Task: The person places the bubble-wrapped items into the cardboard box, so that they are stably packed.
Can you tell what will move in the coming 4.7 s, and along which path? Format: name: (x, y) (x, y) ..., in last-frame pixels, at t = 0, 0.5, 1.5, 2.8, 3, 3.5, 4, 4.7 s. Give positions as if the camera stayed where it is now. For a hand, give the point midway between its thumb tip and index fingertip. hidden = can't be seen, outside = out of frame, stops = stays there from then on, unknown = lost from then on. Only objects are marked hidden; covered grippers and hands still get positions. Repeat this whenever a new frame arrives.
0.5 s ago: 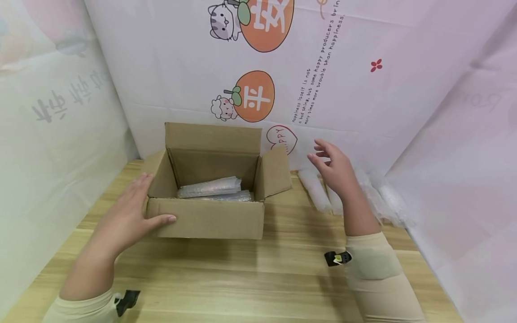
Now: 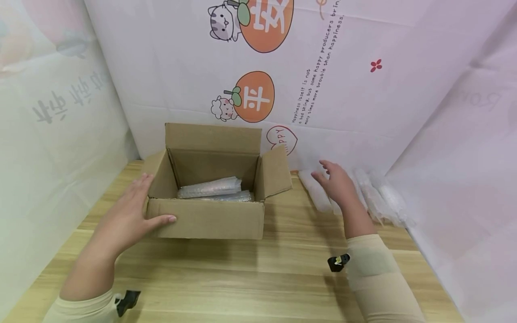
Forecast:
white bubble-wrapped tube: (314, 191) (314, 191) (313, 188) (315, 179) (315, 176) (311, 165) (301, 151) (280, 135)
right hand: (321, 167) (320, 188) (321, 194) (325, 181) (325, 178) (322, 168) (317, 155) (300, 141)

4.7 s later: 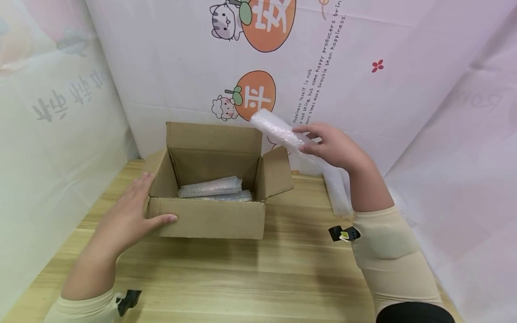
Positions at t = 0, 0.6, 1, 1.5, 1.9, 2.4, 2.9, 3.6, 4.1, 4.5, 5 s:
white bubble-wrapped tube: (282, 135) (256, 131) (241, 136) (230, 143) (221, 147) (218, 156) (215, 194) stops
right hand: (302, 141) (278, 137) (260, 138) (245, 142) (236, 146) (233, 154) (230, 155) (237, 139) (269, 131) (308, 135) (336, 159)

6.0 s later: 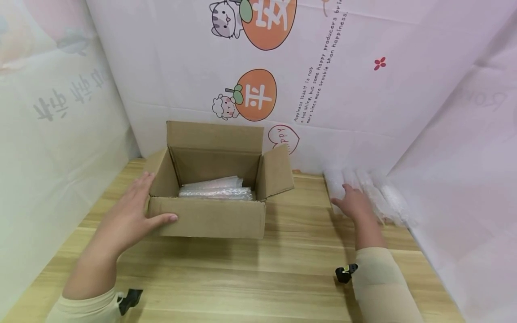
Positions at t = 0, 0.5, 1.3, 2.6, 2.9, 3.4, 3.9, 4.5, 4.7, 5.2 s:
bluish-white bubble-wrapped tube: (335, 188) (335, 188) (331, 191) (327, 178) (324, 170) (318, 155) (303, 140) (283, 131) (281, 125) (247, 126)
right hand: (343, 192) (338, 194) (342, 194) (337, 177) (335, 169) (334, 156) (323, 144) (305, 134) (304, 129) (275, 130)

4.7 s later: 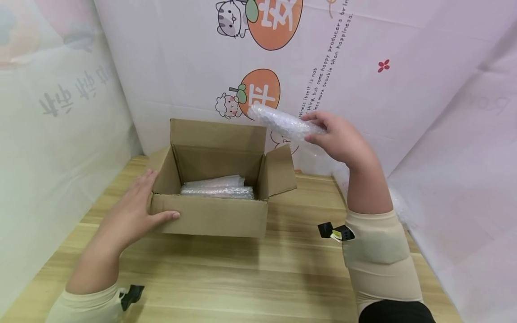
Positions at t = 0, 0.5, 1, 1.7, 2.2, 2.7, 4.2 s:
bluish-white bubble-wrapped tube: (287, 125) (254, 125) (229, 133) (221, 143) (218, 162) (216, 177) (216, 177)
right hand: (308, 129) (279, 130) (252, 132) (240, 141) (236, 154) (240, 145) (347, 157)

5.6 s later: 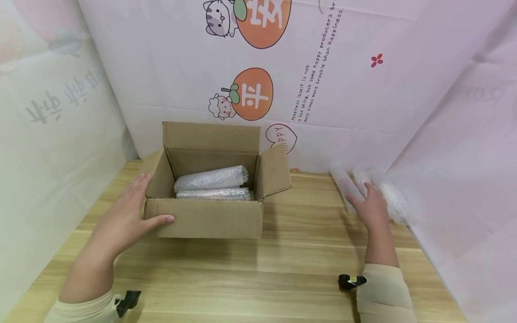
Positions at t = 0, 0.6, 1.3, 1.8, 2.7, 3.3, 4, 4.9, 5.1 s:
bubble-wrapped tube with pink and blue print: (347, 188) (347, 188) (347, 190) (347, 193) (335, 180) (327, 162) (303, 137) (232, 159) (222, 169)
right hand: (363, 188) (355, 192) (357, 198) (358, 197) (355, 186) (354, 168) (334, 146) (268, 157) (257, 165)

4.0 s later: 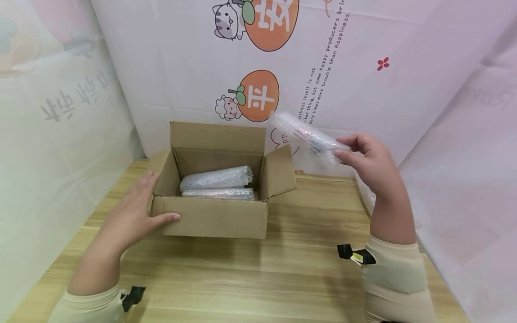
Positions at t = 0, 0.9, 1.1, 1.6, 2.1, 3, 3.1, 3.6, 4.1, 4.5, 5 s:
bubble-wrapped tube with pink and blue print: (309, 138) (239, 159) (228, 169) (221, 186) (221, 191) stops
right hand: (339, 148) (274, 158) (263, 166) (251, 184) (247, 185) (275, 153) (281, 151) (309, 148) (340, 153) (362, 163) (370, 181)

